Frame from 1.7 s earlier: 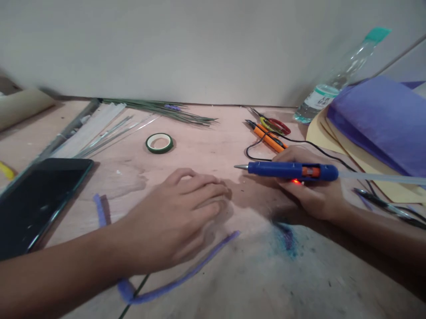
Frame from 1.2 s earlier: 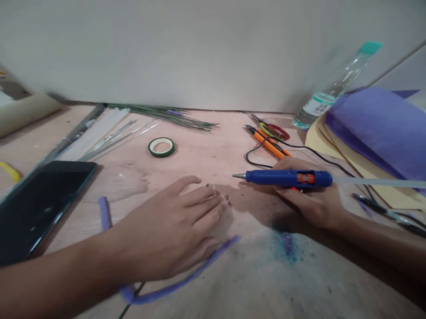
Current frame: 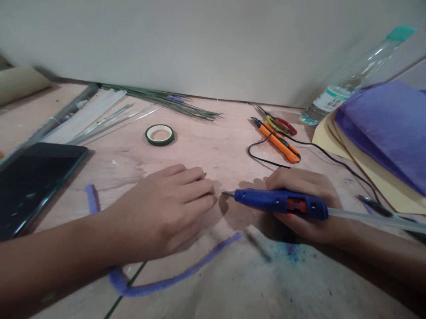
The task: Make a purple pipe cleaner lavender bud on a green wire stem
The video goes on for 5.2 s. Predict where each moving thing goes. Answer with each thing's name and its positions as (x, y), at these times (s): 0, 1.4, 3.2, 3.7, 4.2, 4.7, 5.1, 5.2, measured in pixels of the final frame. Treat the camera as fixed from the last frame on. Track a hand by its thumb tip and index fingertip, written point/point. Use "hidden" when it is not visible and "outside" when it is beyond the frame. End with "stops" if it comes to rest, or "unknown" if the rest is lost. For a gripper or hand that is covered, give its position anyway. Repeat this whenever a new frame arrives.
blue hot glue gun: (281, 202) (282, 191) (283, 184) stops
left hand: (209, 211)/(210, 214) (210, 209)/(214, 212) (203, 206)/(208, 187) stops
right hand: (269, 207)/(270, 202) (273, 199)/(291, 197) (272, 193)/(275, 199) (274, 194)/(282, 201) (275, 192)/(279, 199) (272, 193)/(281, 202) stops

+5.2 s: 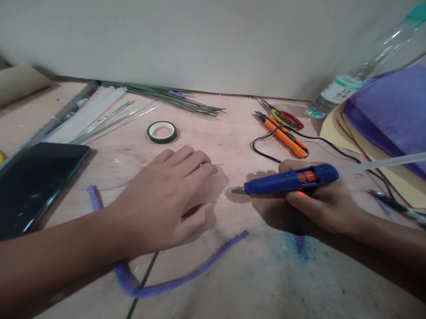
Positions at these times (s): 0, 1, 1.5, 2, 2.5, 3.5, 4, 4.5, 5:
blue hot glue gun: (292, 181) (299, 190) (367, 131) (312, 158) (308, 155) (310, 152) stops
right hand: (281, 190)/(291, 198) (284, 195)/(294, 199) (331, 144)/(330, 129) (285, 164)/(284, 164) (284, 160)/(285, 156) stops

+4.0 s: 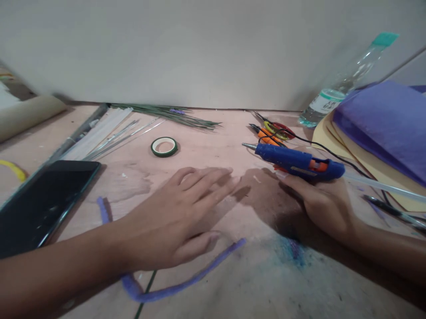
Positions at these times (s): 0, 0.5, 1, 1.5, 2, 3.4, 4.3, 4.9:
blue hot glue gun: (299, 161) (300, 161) (299, 161) (299, 161) (299, 163) (290, 181) (280, 190) (280, 192)
left hand: (222, 235)/(240, 189) (222, 238)/(241, 192) (222, 239)/(244, 197) (225, 242)/(233, 205) (221, 249)/(235, 188) (200, 191)/(188, 210) (204, 199)/(188, 216) (203, 199)/(191, 216)
right hand: (275, 168)/(276, 164) (275, 168)/(276, 164) (276, 167)/(278, 163) (275, 167)/(275, 163) (273, 170)/(278, 165) (274, 189)/(269, 190) (277, 200)/(277, 205) (275, 198)/(266, 204)

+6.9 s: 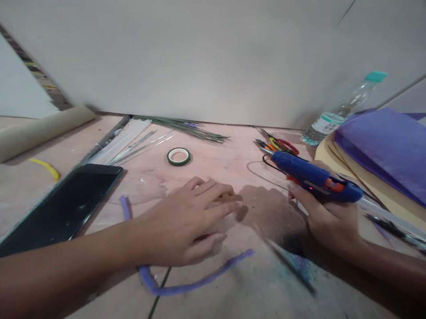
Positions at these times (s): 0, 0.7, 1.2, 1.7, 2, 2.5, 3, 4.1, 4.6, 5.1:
blue hot glue gun: (313, 175) (310, 173) (307, 173) stops
left hand: (222, 237)/(243, 210) (231, 251)/(257, 207) (229, 249)/(256, 208) (227, 244)/(255, 201) (228, 248)/(251, 205) (228, 253)/(249, 210) (228, 249)/(248, 207) (235, 260)/(250, 206) (237, 267)/(245, 219) (233, 254)/(249, 195)
right hand: (285, 185)/(291, 180) (286, 180)/(289, 178) (283, 182)/(287, 176) (284, 181)/(288, 178) (286, 182)/(288, 178) (285, 181)/(287, 177) (283, 178)/(284, 173) stops

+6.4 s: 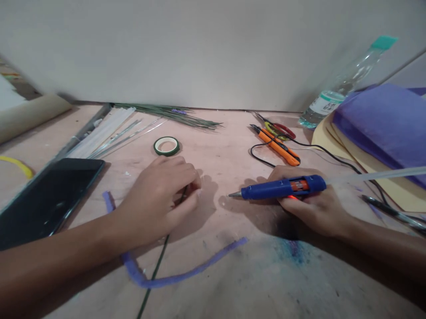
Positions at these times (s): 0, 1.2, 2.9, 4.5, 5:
blue hot glue gun: (283, 189) (277, 186) (272, 172) (280, 179) (280, 179)
smartphone: (51, 200) (51, 200) (51, 200) (158, 272) (183, 279)
left hand: (193, 189)/(194, 197) (199, 197)/(195, 202) (194, 196)/(190, 203) (204, 212)/(177, 148) (167, 211)/(188, 179)
right hand: (277, 197)/(273, 200) (274, 196)/(257, 191) (290, 170)/(267, 166) unknown

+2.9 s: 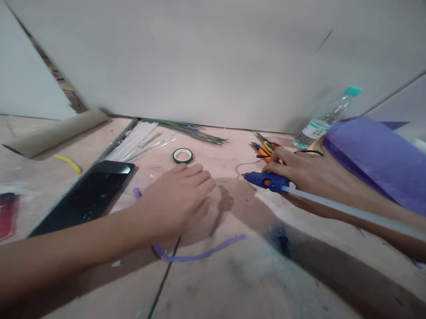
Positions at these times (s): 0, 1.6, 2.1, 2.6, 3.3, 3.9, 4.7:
blue hot glue gun: (268, 181) (274, 187) stops
smartphone: (87, 198) (185, 241) (198, 255) (199, 256) (202, 252) (210, 231) (242, 268)
left hand: (207, 194)/(204, 201) (223, 197)/(201, 158) (197, 197)/(206, 181) (208, 211)/(215, 188) (189, 182)/(217, 184) (187, 164)/(214, 168) (157, 115)/(147, 91)
right hand: (282, 180)/(264, 176) (242, 258)/(225, 309) (225, 246)/(206, 275) (226, 254)/(198, 260) (222, 272)/(213, 269) (233, 240)/(213, 202) (250, 268)/(225, 212)

